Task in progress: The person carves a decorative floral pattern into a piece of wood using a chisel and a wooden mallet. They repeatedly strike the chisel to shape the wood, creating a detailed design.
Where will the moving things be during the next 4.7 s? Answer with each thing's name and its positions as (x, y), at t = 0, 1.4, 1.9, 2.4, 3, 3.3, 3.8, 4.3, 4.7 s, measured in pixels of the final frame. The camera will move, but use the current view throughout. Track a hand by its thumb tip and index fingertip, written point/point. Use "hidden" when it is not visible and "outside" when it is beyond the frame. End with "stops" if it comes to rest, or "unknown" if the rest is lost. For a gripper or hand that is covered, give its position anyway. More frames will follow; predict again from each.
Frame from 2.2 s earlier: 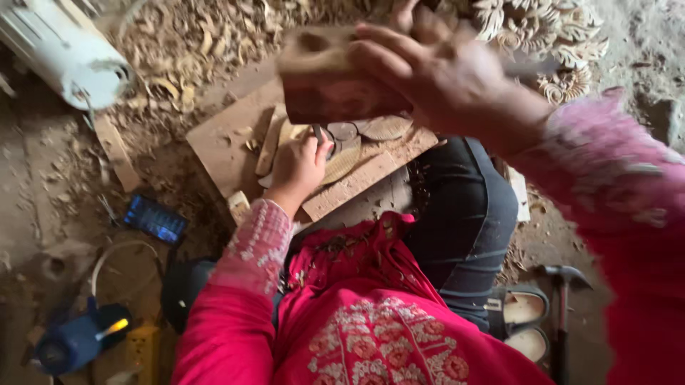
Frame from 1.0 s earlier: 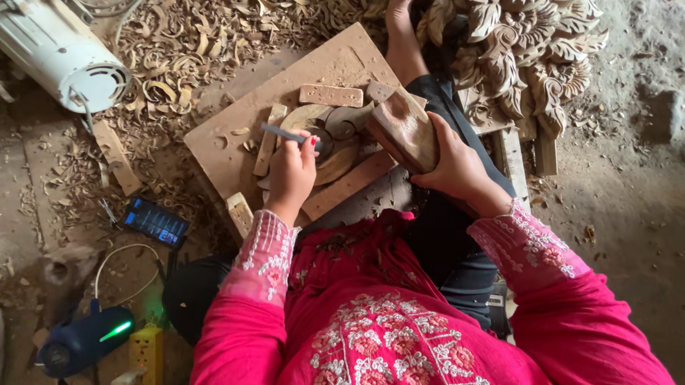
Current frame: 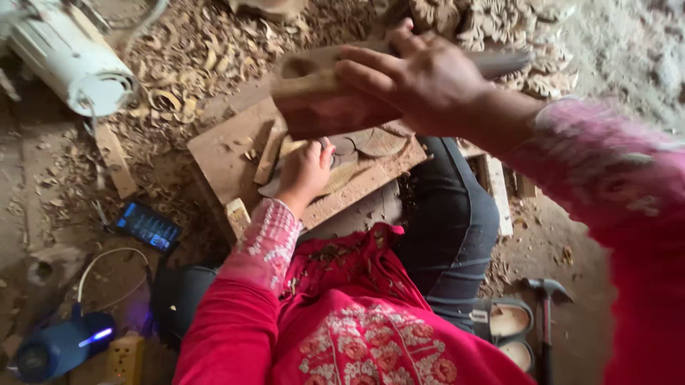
wooden mallet: (348, 91) (474, 164) (524, 217) (530, 213) (531, 172) (473, 159) (525, 160) (491, 174) (509, 203)
metal chisel: (322, 143) (280, 157) (394, 183) (388, 164) (386, 157) (377, 152) (370, 159) (373, 174) (375, 186)
left hand: (331, 143)/(325, 141) (318, 150)/(317, 155) (425, 192)/(422, 193) (435, 171)/(425, 172) (422, 150)/(416, 156) (418, 154)/(414, 157) (407, 154)/(403, 156) (341, 134)/(348, 134) (403, 200)/(400, 200)
right hand: (385, 64)/(378, 45) (468, 206)/(507, 140) (492, 247)/(557, 215) (499, 244)/(564, 208) (471, 223)/(528, 166) (467, 221)/(521, 160) (460, 221)/(514, 155) (473, 217)/(518, 147) (491, 240)/(541, 183)

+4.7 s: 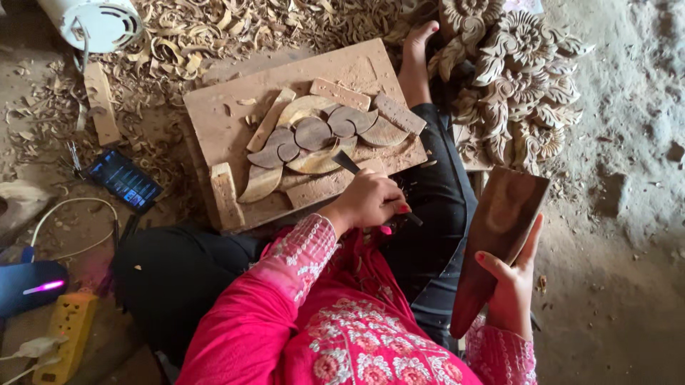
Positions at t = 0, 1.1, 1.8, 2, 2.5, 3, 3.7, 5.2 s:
wooden mallet: (503, 227) (568, 256) (450, 214) (427, 170) (418, 168) (476, 233) (385, 244) (399, 139)
metal chisel: (377, 188) (371, 178) (360, 174) (360, 187) (346, 210) (351, 198) (339, 187) (330, 199)
left hand: (403, 206)/(399, 206) (399, 191)/(393, 194) (396, 187)/(374, 188) (389, 188)/(376, 195) (368, 216)/(348, 222) (377, 208)/(359, 218) (371, 193)/(351, 203) (351, 214)/(331, 219)
right hand: (481, 258)/(534, 213) (451, 280)/(524, 231) (419, 252)/(475, 199) (411, 209)/(453, 152) (403, 203)/(449, 149) (451, 280)/(526, 224) (377, 288)/(409, 248) (390, 184)/(430, 129)

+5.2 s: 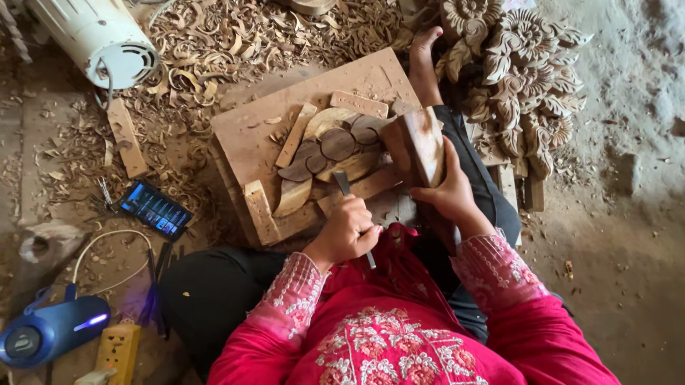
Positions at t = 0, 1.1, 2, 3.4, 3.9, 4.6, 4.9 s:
wooden mallet: (415, 152) (338, 283) (341, 341) (414, 158) (399, 136) (382, 125) (388, 161)
metal chisel: (355, 218) (338, 201) (332, 197) (309, 172) (249, 154) (251, 244) (230, 249)
wooden work board with floral carving: (326, 142) (326, 142) (326, 142) (326, 142) (326, 142) (329, 152) (338, 167)
left hand: (378, 231)/(359, 238) (353, 216)/(344, 216) (346, 217)/(329, 220) (354, 166)/(342, 153) (300, 132)/(281, 127) (283, 221)/(252, 215) (272, 232)/(245, 237)
right hand: (411, 196)/(444, 139) (399, 335)/(346, 308) (389, 331)/(356, 310) (416, 207)/(433, 147) (408, 184)/(425, 114) (433, 124)/(440, 126) (436, 173)/(449, 165)

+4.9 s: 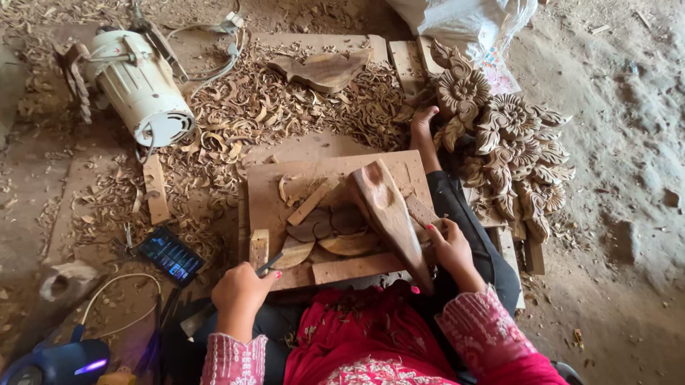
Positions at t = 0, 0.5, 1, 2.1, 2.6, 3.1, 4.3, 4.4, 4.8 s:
wooden mallet: (385, 214) (371, 194) (428, 234) (420, 299) (372, 324) (408, 283) (417, 243) stops
metal chisel: (236, 289) (231, 295) hidden (365, 257) (353, 256) (356, 249) (327, 219) (326, 214) (338, 208)
left hand: (275, 274)/(251, 278) (267, 273)/(243, 275) (287, 252)/(282, 255) (382, 280)/(368, 282) (372, 283)/(354, 282) (376, 279)/(373, 274) (339, 230)/(336, 227) (342, 223)/(339, 221) (347, 219)/(345, 215)
right hand: (429, 226)/(442, 220) (364, 223)/(390, 179) (419, 265)/(445, 232) (423, 339)/(440, 280) (408, 380)/(382, 344) (425, 338)/(432, 282) (416, 285)/(448, 234) stops

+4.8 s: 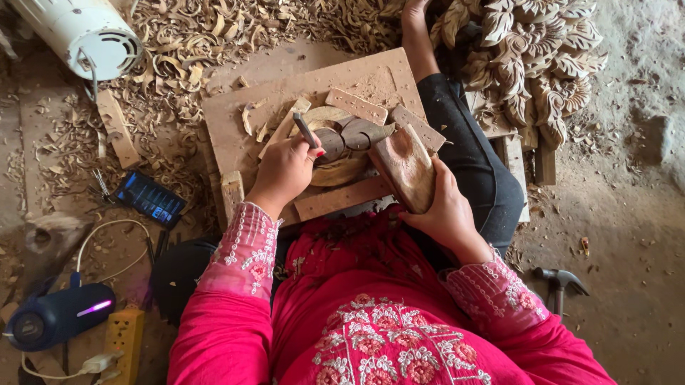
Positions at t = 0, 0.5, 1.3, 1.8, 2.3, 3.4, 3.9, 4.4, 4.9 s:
wooden mallet: (405, 168) (407, 168) (478, 51) (384, 96) (404, 153) (373, 104) (425, 89) (413, 144) (426, 116)
metal chisel: (307, 135) (313, 141) (318, 139) (320, 147) (285, 208) (325, 162) (332, 172) (291, 146) (331, 133)
left hand: (319, 148)/(316, 143) (321, 150)/(318, 147) (322, 149)/(321, 148) (323, 149)/(322, 148) (308, 189)/(304, 188) (330, 167)/(326, 159) (334, 175)/(331, 175) (321, 149)/(314, 147) (340, 142)/(331, 139)
right hand: (402, 217)/(438, 156) (406, 215)/(439, 157) (386, 105)/(384, 52) (402, 130)/(401, 72) (408, 201)/(433, 142) (419, 121)/(403, 87) (424, 153)/(467, 81) (412, 196)/(447, 133) (427, 173)/(468, 103)

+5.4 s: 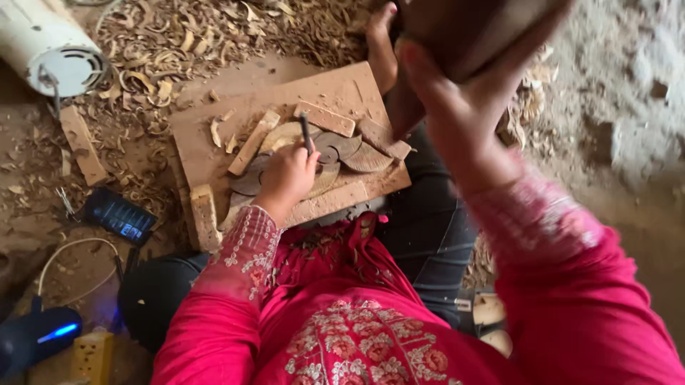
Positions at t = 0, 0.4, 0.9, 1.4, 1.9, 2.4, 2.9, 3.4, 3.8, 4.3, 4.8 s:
wooden mallet: (471, 37) (374, 94) (374, 148) (371, 153) (387, 147) (381, 152) (380, 157) (379, 166) (374, 166) stops
metal chisel: (307, 137) (306, 139) (282, 174) (277, 178) (272, 180) (268, 183) (245, 167) (288, 152) (288, 150) stops
left hand: (319, 156)/(313, 155) (322, 146)/(315, 148) (337, 181)/(316, 166) (333, 134)/(331, 138) (329, 150)/(323, 155) (322, 168)/(314, 174) (297, 142)/(283, 131) (304, 157)/(303, 151) (306, 159)/(299, 153) (312, 160)/(307, 156) (310, 160)/(308, 156)
right hand: (386, 112)/(379, 44) (384, 160)/(408, 84) (382, 184)/(403, 130) (381, 198)/(399, 139) (387, 191)/(409, 139) (381, 191)/(406, 144) (380, 196)/(407, 151) (381, 206)/(407, 157) (376, 208)/(403, 156) (379, 209)/(398, 156) (378, 202)/(402, 148)

